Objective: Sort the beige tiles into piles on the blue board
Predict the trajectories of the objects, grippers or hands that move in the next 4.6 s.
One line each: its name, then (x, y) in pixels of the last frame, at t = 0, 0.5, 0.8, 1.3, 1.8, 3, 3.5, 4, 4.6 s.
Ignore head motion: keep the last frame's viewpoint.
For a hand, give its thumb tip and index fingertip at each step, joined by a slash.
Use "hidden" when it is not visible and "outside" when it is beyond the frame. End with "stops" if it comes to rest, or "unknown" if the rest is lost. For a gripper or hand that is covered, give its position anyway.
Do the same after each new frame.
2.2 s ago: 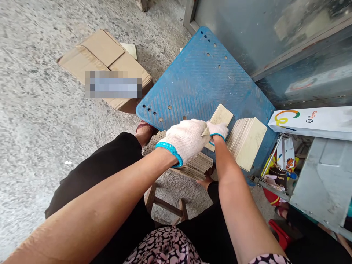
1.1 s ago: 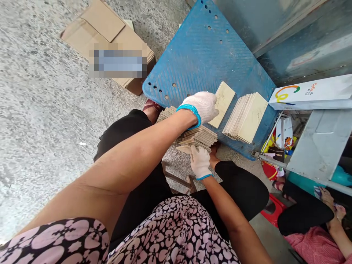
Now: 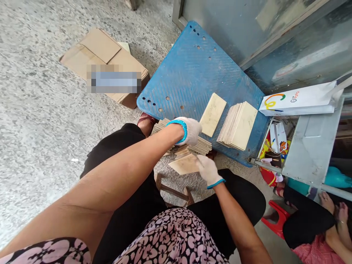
beige rectangular tile: (185, 164) (216, 150) (213, 135) (201, 117) (215, 116) hidden (215, 116) stops
left hand: (196, 144)/(195, 139) (212, 146)/(209, 147) (207, 130)/(202, 134) (191, 111)/(191, 111) (210, 108)/(209, 108) unknown
right hand: (197, 160)/(193, 160) (238, 135)/(233, 134) (247, 116)/(239, 119) (266, 119)/(258, 120) (272, 124)/(263, 125) (264, 122)/(255, 123) (267, 122)/(258, 128) (274, 128)/(264, 133) (275, 129)/(269, 138)

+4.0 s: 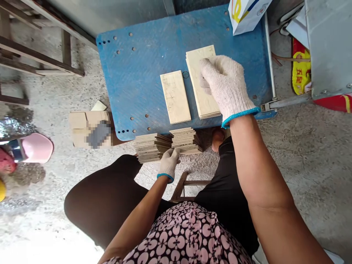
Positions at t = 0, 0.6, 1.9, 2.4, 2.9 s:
beige rectangular tile: (187, 153) (194, 154) hidden (191, 160) hidden
right hand: (202, 59)/(204, 77) (204, 58)/(210, 79) (199, 67)/(209, 86) (200, 67)/(204, 83) (182, 97)/(185, 100)

